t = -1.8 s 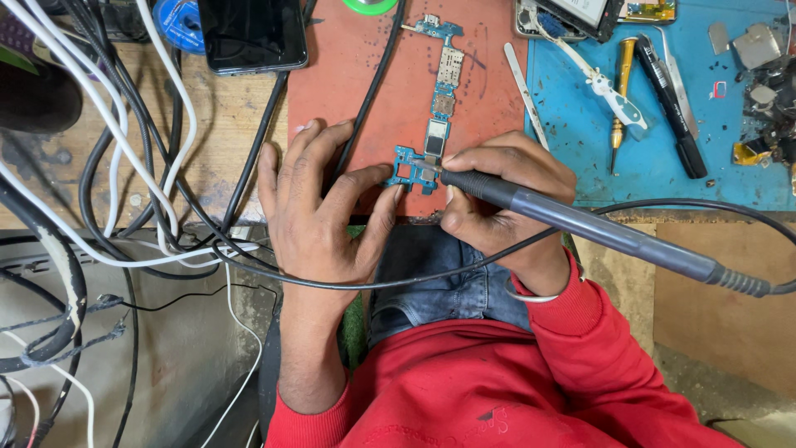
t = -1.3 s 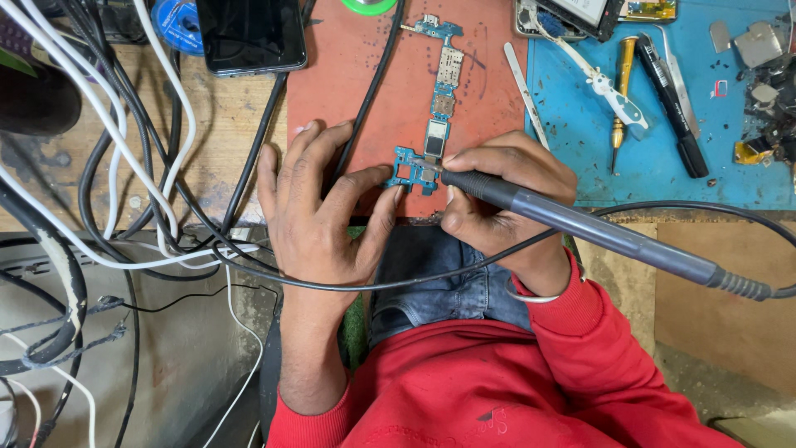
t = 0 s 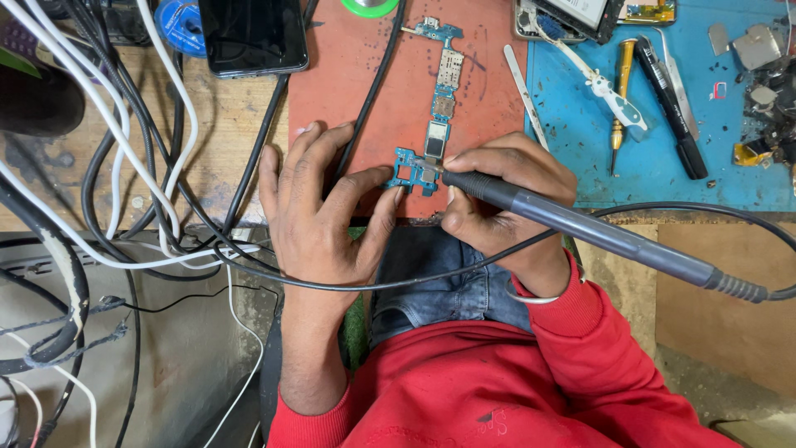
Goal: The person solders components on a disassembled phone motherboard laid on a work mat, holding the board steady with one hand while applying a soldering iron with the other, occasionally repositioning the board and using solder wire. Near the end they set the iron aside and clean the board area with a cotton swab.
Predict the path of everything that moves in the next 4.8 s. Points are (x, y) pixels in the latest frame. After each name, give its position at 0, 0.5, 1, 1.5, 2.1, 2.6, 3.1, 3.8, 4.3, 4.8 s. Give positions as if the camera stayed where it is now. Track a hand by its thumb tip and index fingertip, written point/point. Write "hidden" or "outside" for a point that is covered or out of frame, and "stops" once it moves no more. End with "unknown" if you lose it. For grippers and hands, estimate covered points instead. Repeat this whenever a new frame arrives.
grey soldering iron: (592, 230) (591, 230) (596, 230) (596, 231) (595, 231) (548, 215) (793, 421) hidden hidden hidden
blue phone motherboard: (442, 113) (441, 114) (444, 114) (444, 113) (445, 114) (446, 115) (445, 120) (464, 131) (450, 127) (469, 124)
right hand: (438, 189)/(455, 158) (437, 193)/(453, 163) (444, 189)/(458, 159) (438, 199)/(457, 162) (446, 194)/(459, 162) (496, 168)/(513, 131) outside/(757, 192) (661, 245)/(652, 140) (487, 235)/(464, 213) (512, 143)/(498, 129)

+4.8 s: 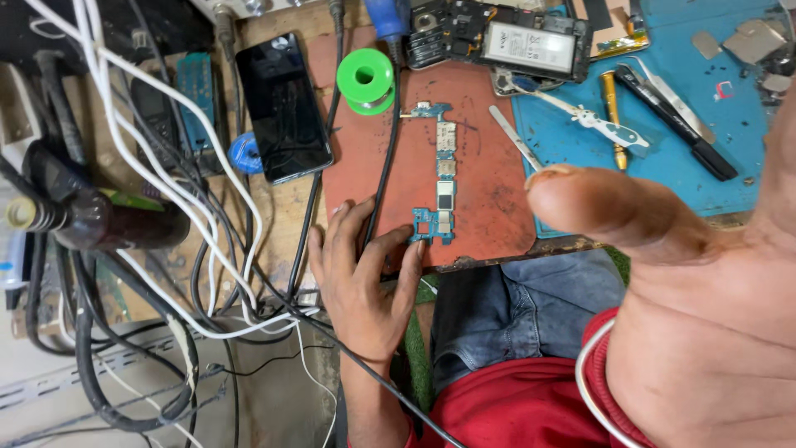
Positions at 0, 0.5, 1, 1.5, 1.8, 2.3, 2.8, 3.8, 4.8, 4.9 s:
left hand: (418, 248)/(404, 232) (419, 251)/(405, 235) (413, 250)/(399, 235) (409, 246)/(393, 226) (410, 245)/(388, 227) stops
right hand: (516, 175)/(502, 166) (736, 217)/(698, 158) (491, 232)/(490, 196) (461, 259)/(472, 221) (461, 246)/(473, 217) (463, 250)/(471, 219) (471, 235)/(473, 198) (445, 242)/(450, 212) stops

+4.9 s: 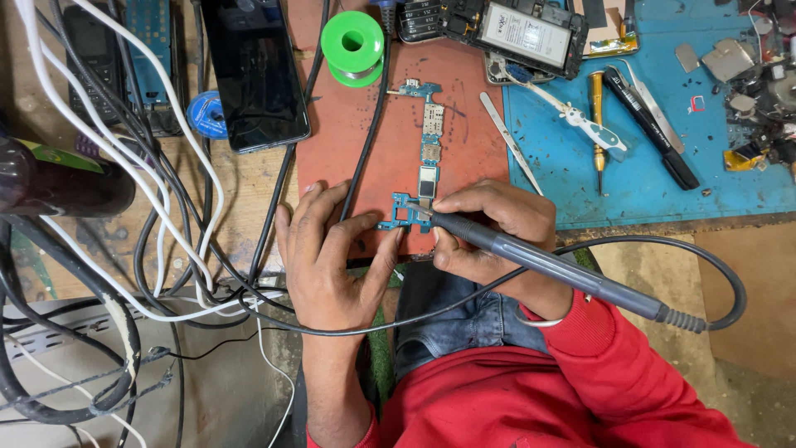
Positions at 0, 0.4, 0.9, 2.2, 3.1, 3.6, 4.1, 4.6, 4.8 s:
grey soldering iron: (555, 268) (557, 268) (557, 269) (557, 269) (537, 269) (573, 262) (568, 263) stops
right hand: (433, 231)/(443, 203) (431, 236)/(444, 206) (429, 238)/(444, 207) (433, 234)/(444, 206) (447, 214)/(457, 182) (441, 240)/(458, 203) (433, 236)/(453, 201) stops

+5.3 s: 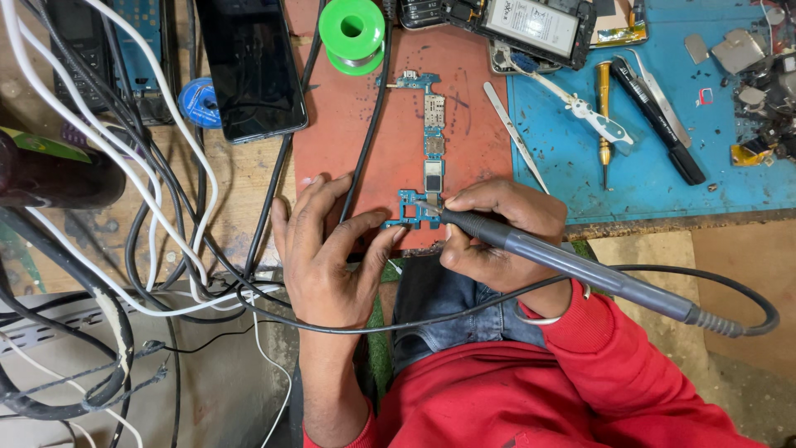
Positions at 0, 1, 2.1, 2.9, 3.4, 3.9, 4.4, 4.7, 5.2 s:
grey soldering iron: (575, 266) (566, 271) (568, 279) (567, 278) (564, 279) (566, 279) (543, 259) (548, 249) (561, 252)
blue desoldering wick spool: (203, 102) (203, 102) (203, 102) (203, 102) (203, 102) (203, 102) (203, 102) (203, 102) (216, 135)
left hand: (400, 236)/(381, 216) (398, 234)/(378, 216) (398, 234)/(378, 216) (399, 233)/(379, 215) (401, 233)/(380, 214) (400, 234)/(380, 215) (357, 209)/(331, 192) (261, 170)/(222, 155) (177, 143)/(175, 151)
right hand: (439, 229)/(458, 200) (443, 234)/(461, 193) (435, 236)/(460, 202) (433, 233)/(458, 202) (433, 234)/(457, 203) (435, 236)/(460, 202) (453, 219)/(475, 175) (461, 211)/(483, 165) (473, 206)/(493, 167)

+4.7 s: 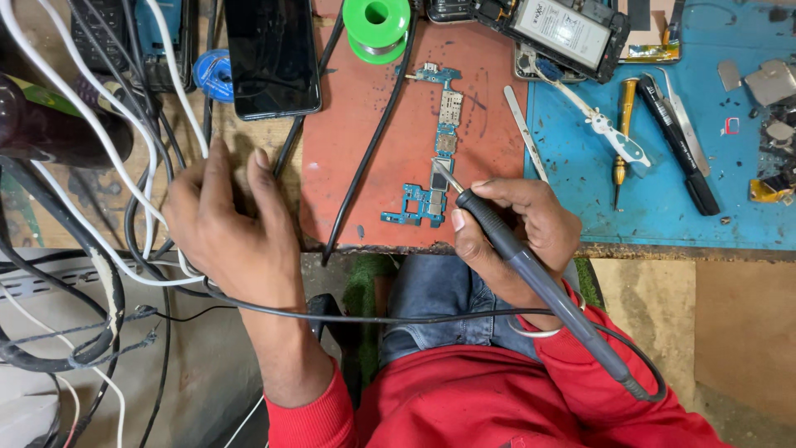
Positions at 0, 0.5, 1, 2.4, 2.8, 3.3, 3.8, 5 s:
grey soldering iron: (539, 279) (552, 283) (556, 275) (514, 267) (522, 286) (487, 283) (475, 285) (477, 285)
blue desoldering wick spool: (218, 75) (217, 122) (341, 286) hidden hidden hidden hidden hidden
left hand: (258, 162)/(221, 143) (173, 129)/(171, 135) (242, 244)/(241, 239) (405, 241)/(398, 221) (368, 224)/(359, 207) stops
right hand: (456, 228)/(483, 184) (469, 224)/(494, 187) (494, 214)/(498, 177) (442, 224)/(462, 189) (438, 237)/(457, 207) (415, 238)/(421, 214) (408, 234)/(413, 215) (412, 234)/(419, 216)

